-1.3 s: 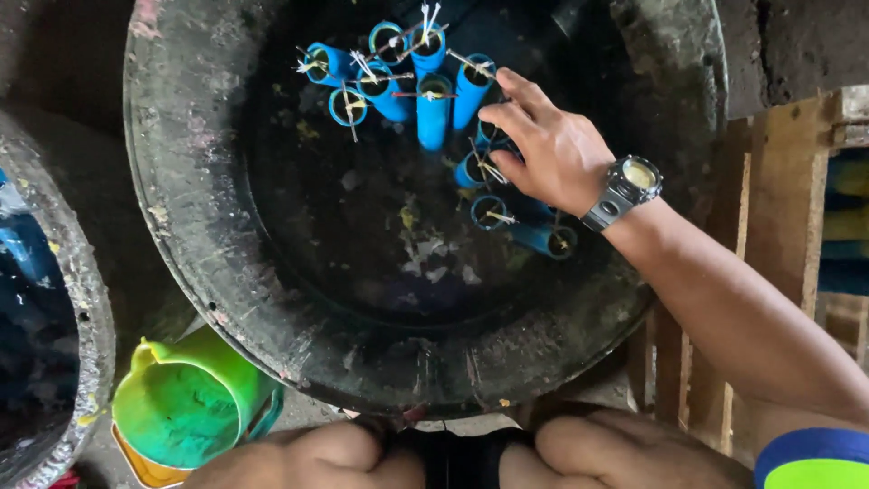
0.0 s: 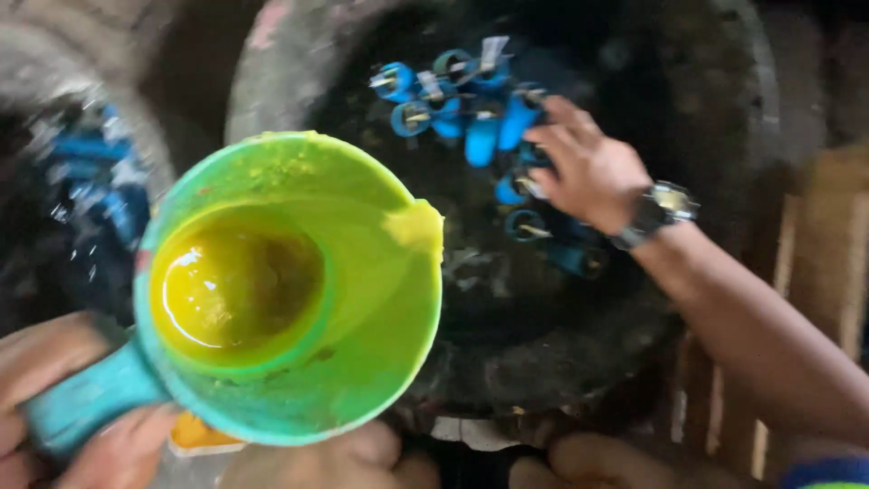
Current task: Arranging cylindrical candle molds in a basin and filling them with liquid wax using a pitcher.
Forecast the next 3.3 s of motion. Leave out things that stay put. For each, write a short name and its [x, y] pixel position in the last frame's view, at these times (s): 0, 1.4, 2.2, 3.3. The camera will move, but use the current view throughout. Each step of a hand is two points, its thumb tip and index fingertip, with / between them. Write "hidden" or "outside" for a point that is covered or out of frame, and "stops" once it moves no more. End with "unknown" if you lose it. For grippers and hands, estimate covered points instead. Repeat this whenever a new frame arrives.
turquoise plastic pitcher: [278, 292] [394, 118] [404, 110] [433, 164]
left hand: [198, 379]/[178, 387] [492, 153]/[422, 148] [513, 150]/[449, 131] [463, 213]/[411, 179]
right hand: [538, 172]/[531, 136] [553, 179]/[545, 143] [553, 178]/[545, 139] [555, 178]/[552, 144]

